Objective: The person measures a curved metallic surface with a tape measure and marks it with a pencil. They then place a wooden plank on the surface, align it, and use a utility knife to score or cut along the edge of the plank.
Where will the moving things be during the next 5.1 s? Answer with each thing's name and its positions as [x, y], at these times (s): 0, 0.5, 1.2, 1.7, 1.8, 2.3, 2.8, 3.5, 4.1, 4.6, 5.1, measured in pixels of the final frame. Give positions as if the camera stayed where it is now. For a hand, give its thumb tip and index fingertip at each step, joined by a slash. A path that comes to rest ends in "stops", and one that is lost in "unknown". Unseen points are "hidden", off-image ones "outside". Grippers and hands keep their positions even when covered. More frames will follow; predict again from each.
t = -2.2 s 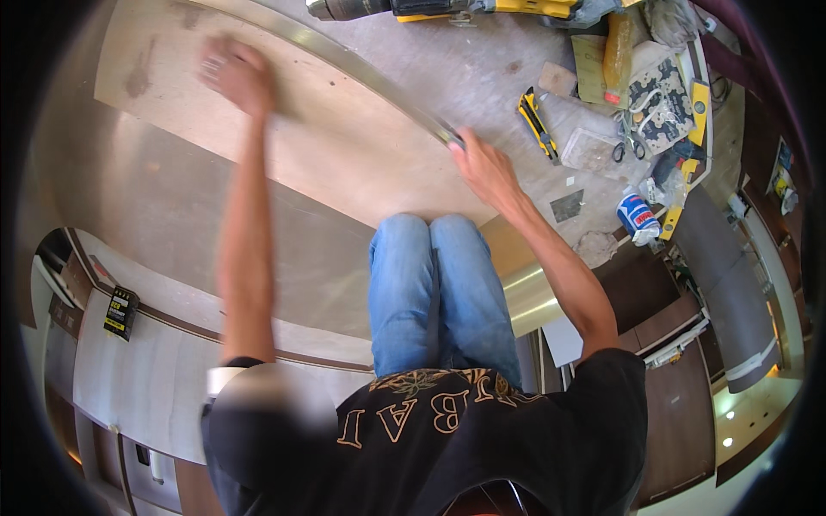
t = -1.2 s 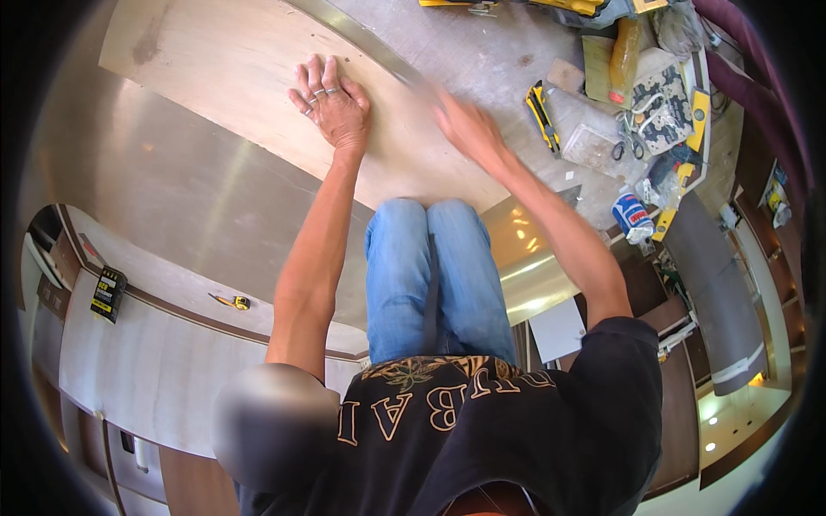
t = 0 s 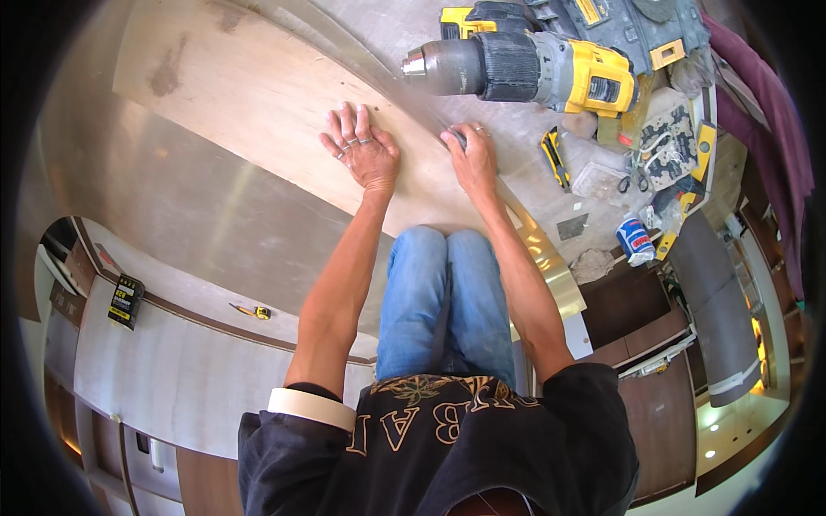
light plywood plank: [303, 123] [303, 123] [303, 123] [303, 123] [303, 123] [345, 140] [340, 190] [305, 259] stops
large shiny metal sheet: [277, 239] [277, 239] [277, 239] [277, 239] [277, 239] [277, 239] [277, 239] [277, 239] [306, 246] [279, 240] [293, 252]
grey utility knife: [458, 138] [517, 216] [512, 223] [516, 222] [515, 218] [518, 213] [494, 229] [421, 379] [429, 357] [424, 358] [418, 345]
right hand: [449, 134]/[454, 129] [512, 218]/[514, 211] [497, 216]/[508, 208] [489, 213]/[510, 206] [489, 206]/[510, 201] [495, 203]/[517, 196] [473, 225]/[499, 218] [420, 367]/[430, 371] [427, 350]/[434, 347] [421, 351]/[428, 346] [414, 338]/[421, 336]

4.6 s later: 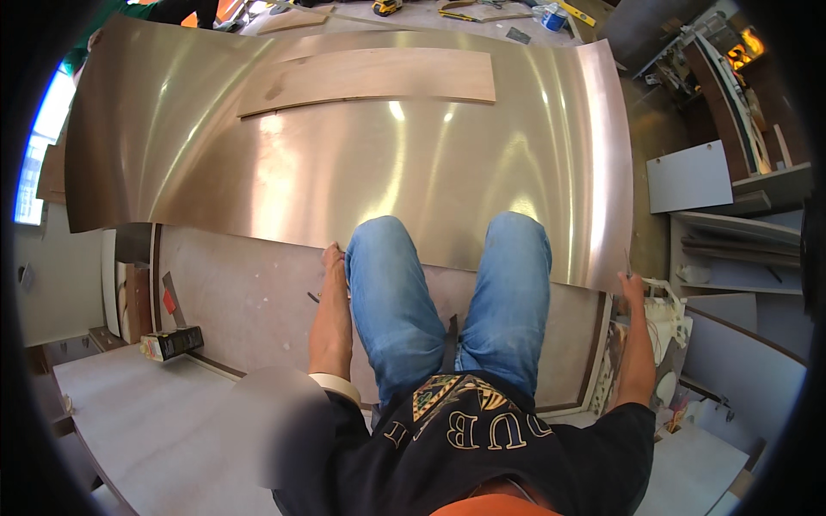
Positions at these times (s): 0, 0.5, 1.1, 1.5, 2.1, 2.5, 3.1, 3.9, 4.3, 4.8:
large shiny metal sheet: [368, 142] [382, 143] [351, 151] [346, 172] [375, 156] [375, 156] [375, 156] [375, 156] [375, 156] [405, 155]
grey utility knife: [629, 271] [613, 276] [583, 294] [583, 298] [580, 301] [594, 308] [582, 303] [577, 328] [589, 285] [589, 285]
yellow and black tape measure: [362, 282] [362, 282] hidden hidden hidden [366, 282] [360, 300] [306, 298] [306, 299] [343, 190]
left hand: [335, 240]/[336, 243] [311, 242]/[310, 247] [276, 255]/[274, 258] [287, 259]/[291, 257] [367, 276]/[348, 270] [379, 277]/[356, 275] [372, 304]/[346, 301] [317, 295]/[297, 306] [317, 294]/[298, 306] [356, 198]/[332, 193]
right hand: [619, 273]/[623, 270] [603, 282]/[610, 282] [572, 282]/[575, 292] [576, 291]/[581, 300] [578, 291]/[582, 301] [584, 298]/[589, 304] [573, 301]/[578, 304] [583, 321]/[583, 324] [627, 273]/[634, 271] [513, 60]/[519, 51]

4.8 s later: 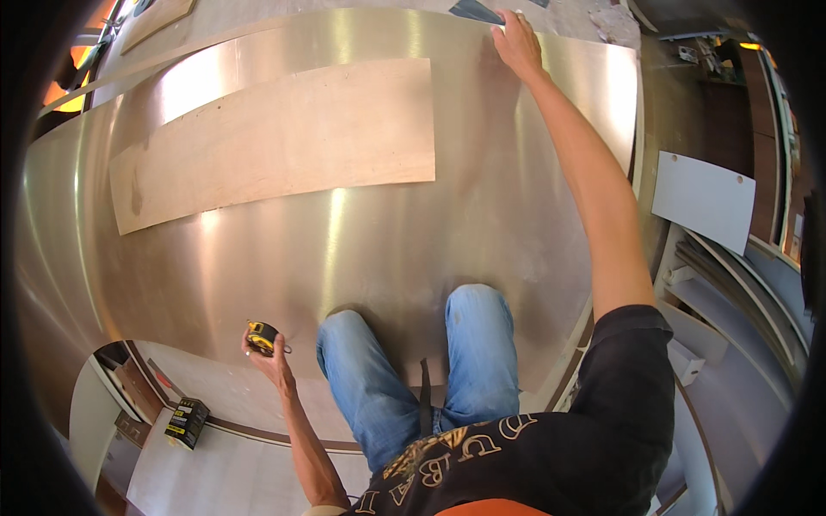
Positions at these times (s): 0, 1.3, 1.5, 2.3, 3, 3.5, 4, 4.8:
large shiny metal sheet: [323, 206] [250, 214] stops
yellow and black tape measure: [262, 338] [458, 261] [475, 294] [386, 88] [381, 94] [386, 83] [390, 92] [409, 77]
yellow pencil: hidden [279, 297] [279, 297] [279, 297] [279, 297] [279, 297] [279, 297] [276, 315]
left hand: [280, 336]/[251, 328] [469, 295]/[436, 213] [490, 324]/[472, 250] [380, 57]/[395, 74] [382, 71]/[385, 85] [388, 59]/[395, 77] [392, 64]/[390, 76] [402, 53]/[403, 66]
right hand: [490, 29]/[501, 11] [469, 243]/[453, 226] [480, 273]/[475, 264] [392, 10]/[394, 14] [399, 39]/[403, 35] [424, 70]/[423, 73] unknown

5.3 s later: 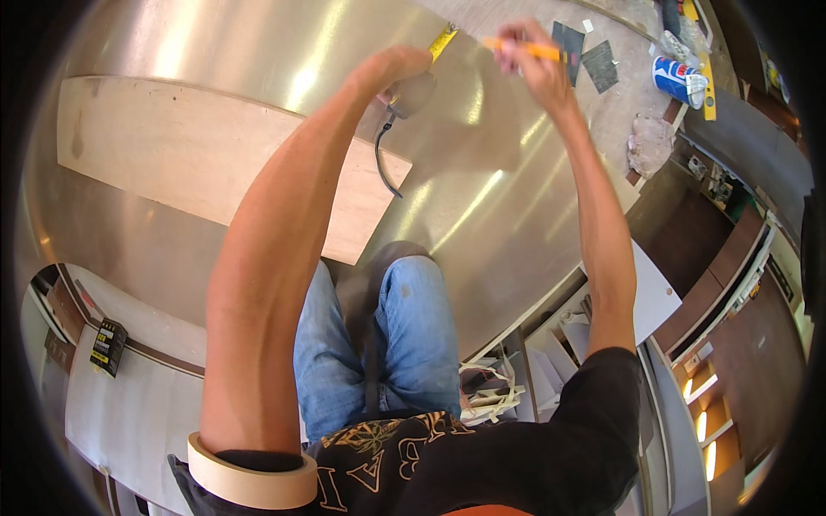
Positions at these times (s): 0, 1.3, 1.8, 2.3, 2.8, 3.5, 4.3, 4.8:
yellow and black tape measure: [410, 93] [407, 94] [406, 94] [407, 94] [407, 93] [405, 95] [521, 202] [556, 200]
yellow pencil: [529, 49] [450, 14] [449, 14] [448, 13] [448, 11] [445, 11] [606, 211] [607, 201]
left hand: [421, 62]/[415, 83] [420, 61]/[419, 85] [418, 62]/[417, 84] [421, 61]/[418, 84] [419, 61]/[417, 84] [418, 62]/[416, 84] [548, 162]/[532, 183] [569, 167]/[563, 186]
right hand: [495, 50]/[494, 54] [440, 16]/[448, 20] [440, 17]/[446, 21] [440, 18]/[444, 20] [439, 18]/[444, 21] [439, 19]/[441, 22] [603, 195]/[604, 188] [603, 193]/[601, 185]

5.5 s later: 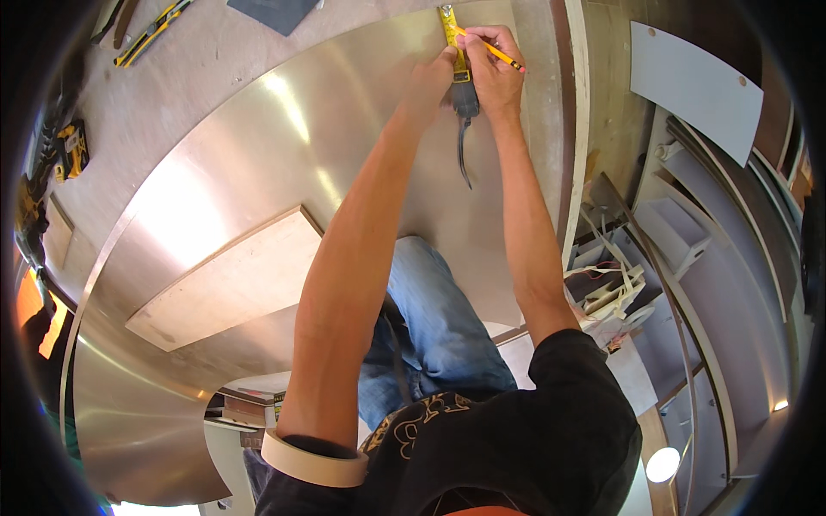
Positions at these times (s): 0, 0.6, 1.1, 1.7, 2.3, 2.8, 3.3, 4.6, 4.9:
yellow and black tape measure: [465, 93] [461, 101] [452, 97] [449, 97] [446, 98] [445, 98] [445, 99] [453, 95] [451, 94]
yellow pencil: [492, 49] [480, 49] [471, 68] [461, 65] [459, 64] [454, 62] [458, 61] stops
left hand: [450, 48]/[459, 68] [449, 50]/[462, 70] [461, 57]/[462, 65] [462, 70]/[466, 72] [460, 67]/[467, 69] [473, 88]/[465, 72] [462, 60]/[467, 70] [457, 49]/[466, 71] [460, 48]/[468, 65]
right hand: [469, 40]/[468, 36] [461, 39]/[461, 37] [456, 54]/[453, 45] [452, 51]/[447, 41] [447, 51]/[447, 41] [447, 52]/[444, 43] [448, 51]/[446, 41] [452, 49]/[451, 40] [457, 50]/[453, 41]

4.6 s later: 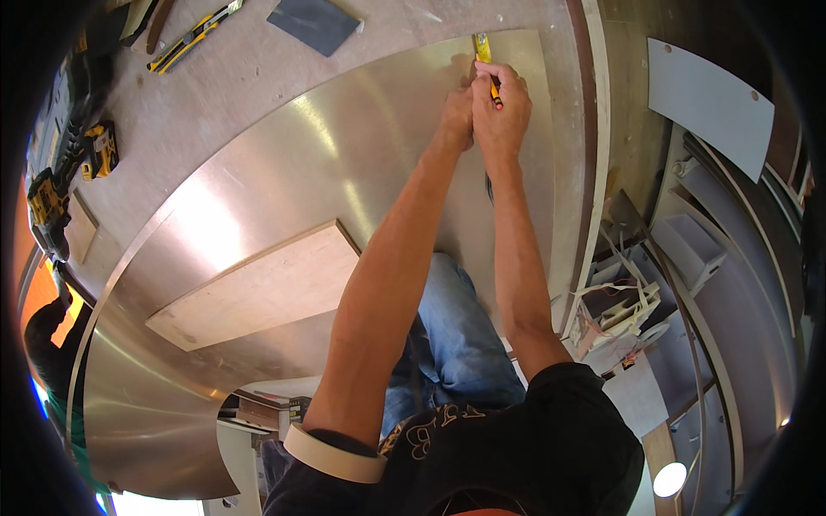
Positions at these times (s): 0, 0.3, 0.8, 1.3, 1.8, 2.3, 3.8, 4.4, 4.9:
grey utility knife: hidden hidden hidden hidden hidden hidden [597, 306] [331, 228] [362, 189]
yellow and black tape measure: [483, 119] [480, 117] [497, 108] [326, 265] [386, 351] hidden hidden [388, 389] [388, 389]
yellow pencil: [492, 86] [495, 89] [511, 217] [401, 255] [366, 379] [397, 406] hidden hidden hidden
left hand: [487, 75]/[494, 95] [489, 74]/[496, 90] [494, 68]/[518, 95] [305, 265]/[326, 255] [381, 358]/[379, 359] [369, 352]/[361, 352] [339, 340]/[334, 331] [235, 323]/[242, 320] [236, 308]/[244, 307]
right hand: [483, 77]/[482, 67] [488, 78]/[485, 69] [499, 213]/[502, 198] [401, 272]/[393, 253] [386, 383]/[382, 374] [406, 408]/[398, 401] [573, 310]/[582, 304] [346, 244]/[349, 222] [360, 208]/[371, 189]

